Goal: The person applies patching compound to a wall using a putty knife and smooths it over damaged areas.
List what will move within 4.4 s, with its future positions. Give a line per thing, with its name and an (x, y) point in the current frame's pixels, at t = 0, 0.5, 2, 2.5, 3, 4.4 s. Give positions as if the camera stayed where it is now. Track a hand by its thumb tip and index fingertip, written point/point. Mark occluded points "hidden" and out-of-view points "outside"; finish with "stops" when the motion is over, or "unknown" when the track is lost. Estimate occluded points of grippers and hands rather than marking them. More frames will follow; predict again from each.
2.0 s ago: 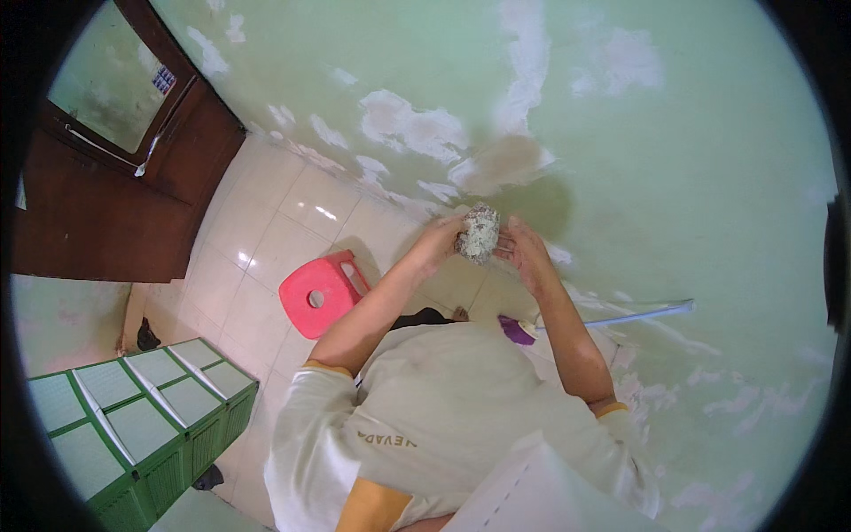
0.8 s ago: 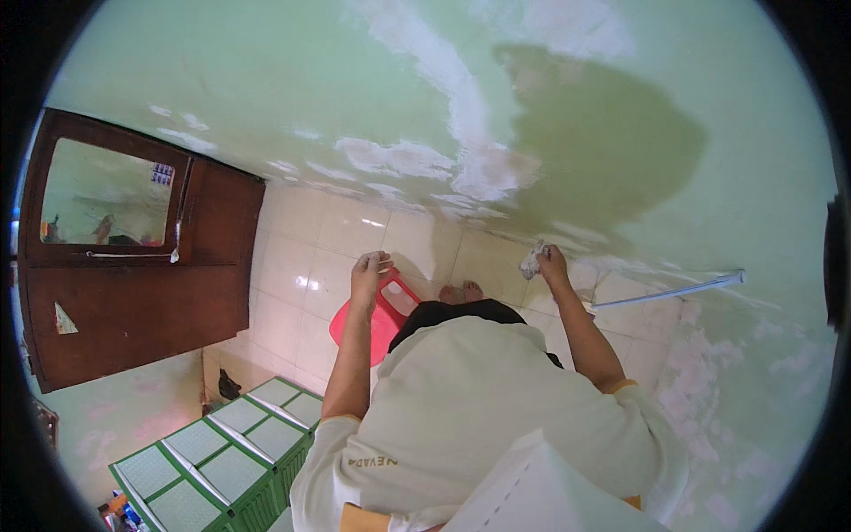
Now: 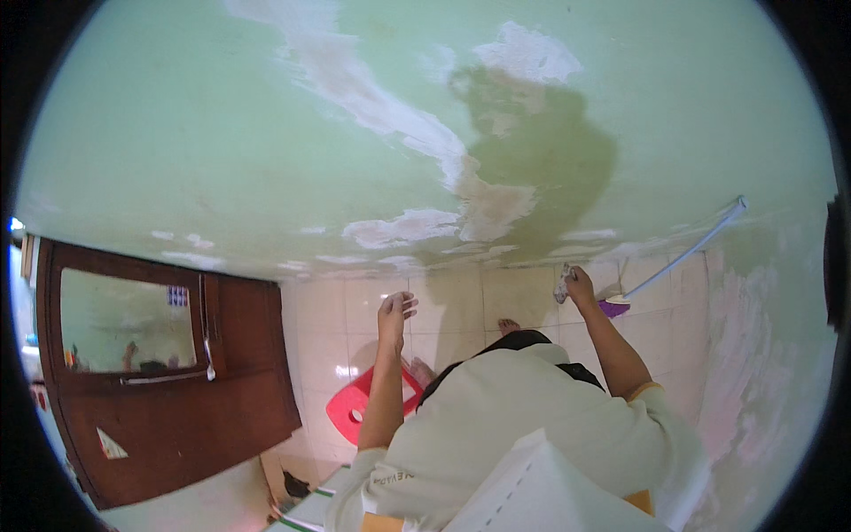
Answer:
dusty piece of sandpaper: (562, 283) (512, 278) (409, 79) (440, 98) (458, 115) (492, 102)
left hand: (399, 294)/(407, 293) (307, 293)/(316, 289) (165, 167)/(189, 157) (169, 165)/(193, 156) stops
right hand: (566, 276)/(569, 271) (517, 280)/(524, 268) (392, 138)/(395, 96) (415, 142)/(415, 104) (435, 155)/(442, 121) (466, 136)/(473, 95)

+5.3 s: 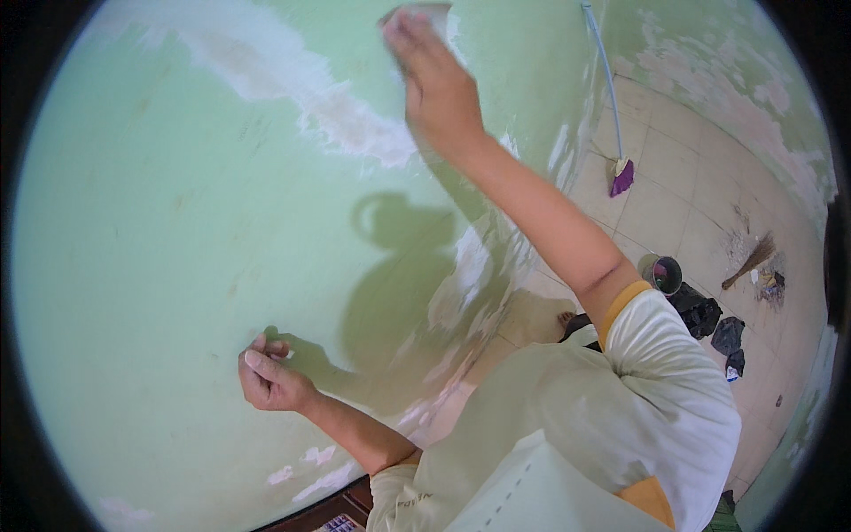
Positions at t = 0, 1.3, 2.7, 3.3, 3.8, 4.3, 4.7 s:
dusty piece of sandpaper: (416, 27) (359, 143) (489, 200) (487, 201) (471, 186) (458, 186) (474, 184)
left hand: (247, 355)/(263, 341) (255, 351)/(271, 338) (246, 354)/(259, 341) (245, 344)/(213, 332) (243, 320)/(206, 318) (237, 327)/(202, 328) (239, 323)/(202, 324)
right hand: (422, 79)/(396, 44) (378, 188)/(340, 169) (479, 220)/(483, 191) (481, 224)/(485, 199) (466, 225)/(467, 189) (460, 224)/(456, 191) (472, 218)/(472, 187)

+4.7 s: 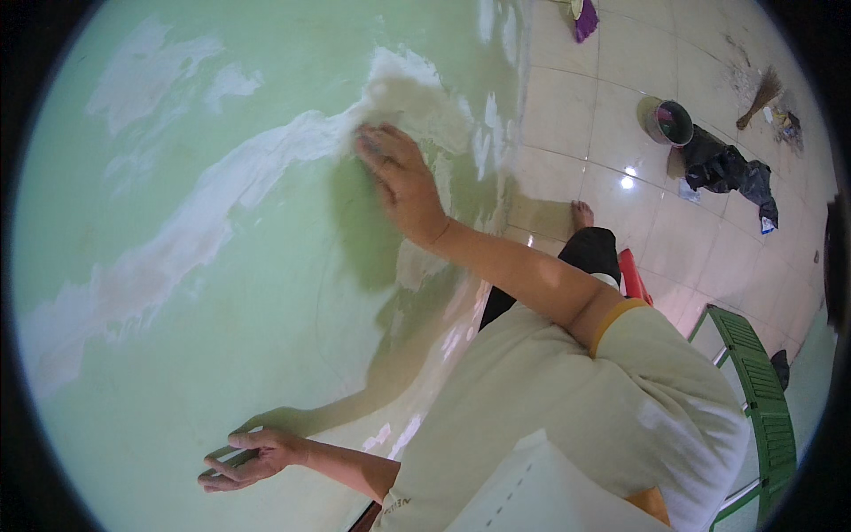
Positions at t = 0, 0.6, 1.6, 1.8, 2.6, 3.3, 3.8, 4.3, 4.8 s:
dusty piece of sandpaper: (370, 136) (380, 54) (354, 43) (432, 47) (368, 44) (457, 98) (453, 97) (441, 101) (408, 72)
right hand: (390, 175)/(366, 144) (390, 86)/(378, 61) (368, 83)/(357, 54) (424, 69)/(419, 45) (387, 75)/(373, 50) (457, 103)/(454, 85) (455, 107)/(450, 86) (450, 117)/(443, 98) (427, 96)/(415, 71)

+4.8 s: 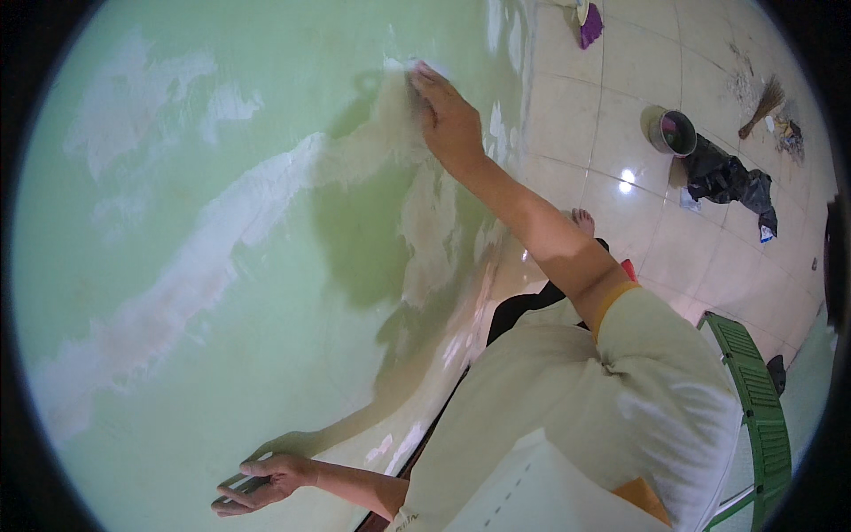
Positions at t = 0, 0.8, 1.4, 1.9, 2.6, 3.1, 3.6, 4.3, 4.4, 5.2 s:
dusty piece of sandpaper: (420, 77) (404, 71) (379, 138) (426, 152) (446, 163) (482, 152) (642, 214) (683, 313) (686, 320) (640, 191)
left hand: (238, 469)/(218, 486) (236, 459)/(212, 474) (241, 468)/(216, 466) (241, 465)/(219, 461) (241, 467)/(218, 463) (239, 464)/(218, 462) (247, 481)/(225, 477) (355, 408)/(361, 409) (378, 385)/(381, 389) (376, 382)/(377, 376)
right hand: (438, 104)/(427, 76) (415, 87)/(398, 59) (386, 173)/(366, 148) (424, 171)/(417, 152) (443, 167)/(439, 152) (482, 161)/(480, 152) (641, 222)/(641, 218) (681, 323)/(683, 317) (682, 329)/(684, 323) (650, 184)/(651, 180)

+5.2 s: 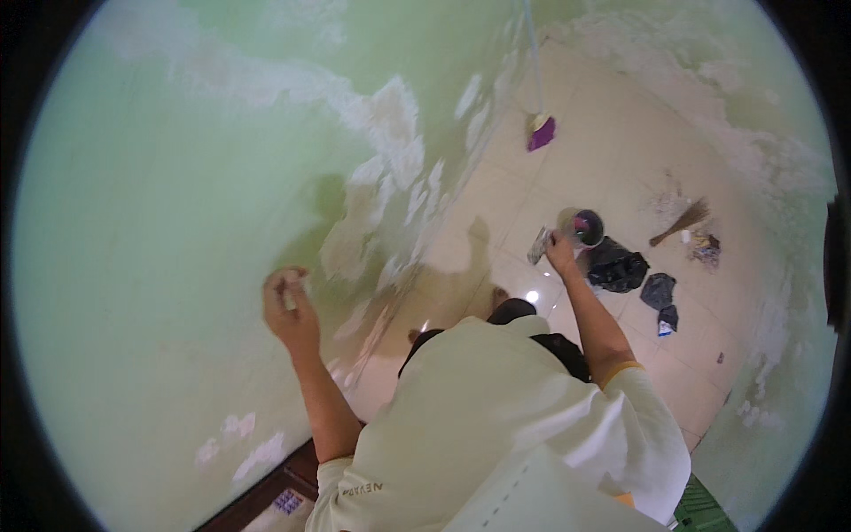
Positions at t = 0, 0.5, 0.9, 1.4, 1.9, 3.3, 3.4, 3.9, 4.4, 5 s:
dusty piece of sandpaper: (539, 245) (437, 201) (389, 161) (392, 166) (388, 161) (386, 165) (393, 170) (376, 145) (353, 129) (378, 141)
left hand: (289, 280)/(291, 278) (68, 336)/(42, 334) (74, 323)/(45, 315) (71, 321)/(43, 317) stops
right hand: (547, 239)/(549, 238) (440, 196)/(446, 196) (390, 165)/(393, 151) (384, 174)/(390, 153) (382, 171)/(389, 152) (384, 175)/(390, 155) (386, 175)/(392, 155) (370, 165)/(376, 138) (350, 164)/(354, 133) (371, 168)/(376, 142)

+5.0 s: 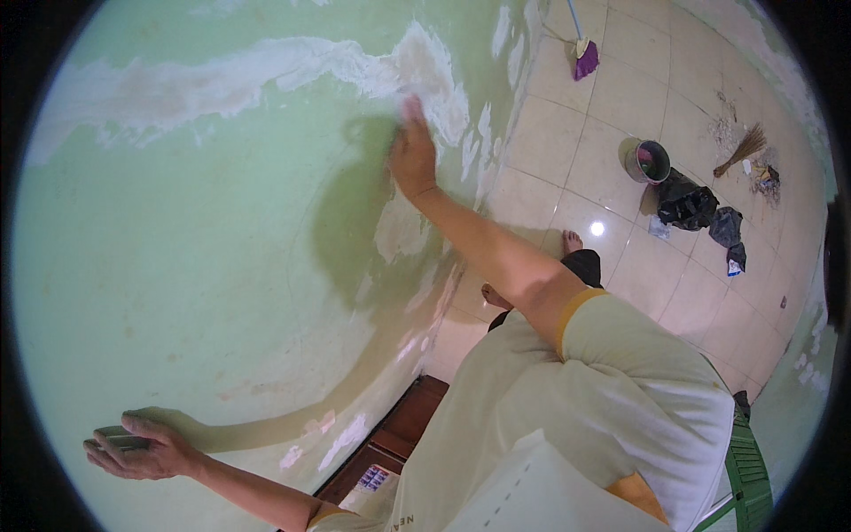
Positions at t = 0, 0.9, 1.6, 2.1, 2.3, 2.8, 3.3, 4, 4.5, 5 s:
dusty piece of sandpaper: (408, 104) (424, 133) (465, 125) (397, 18) (453, 55) (460, 87) (464, 102) (456, 100) (464, 121) (462, 145)
left hand: (118, 416)/(95, 429) (116, 417)/(93, 430) (119, 420)/(94, 430) (125, 431)/(100, 438) (121, 428)/(94, 429) (125, 439)/(95, 431) (131, 447)/(97, 433) (136, 452)/(103, 441) stops
right hand: (408, 136)/(407, 105) (422, 146)/(426, 124) (467, 132)/(468, 117) (408, 52)/(400, 25) (446, 64)/(447, 46) (455, 90)/(456, 75) (463, 104)/(461, 94) (460, 106)/(460, 94) (463, 120)/(463, 112) (461, 136)/(463, 133)

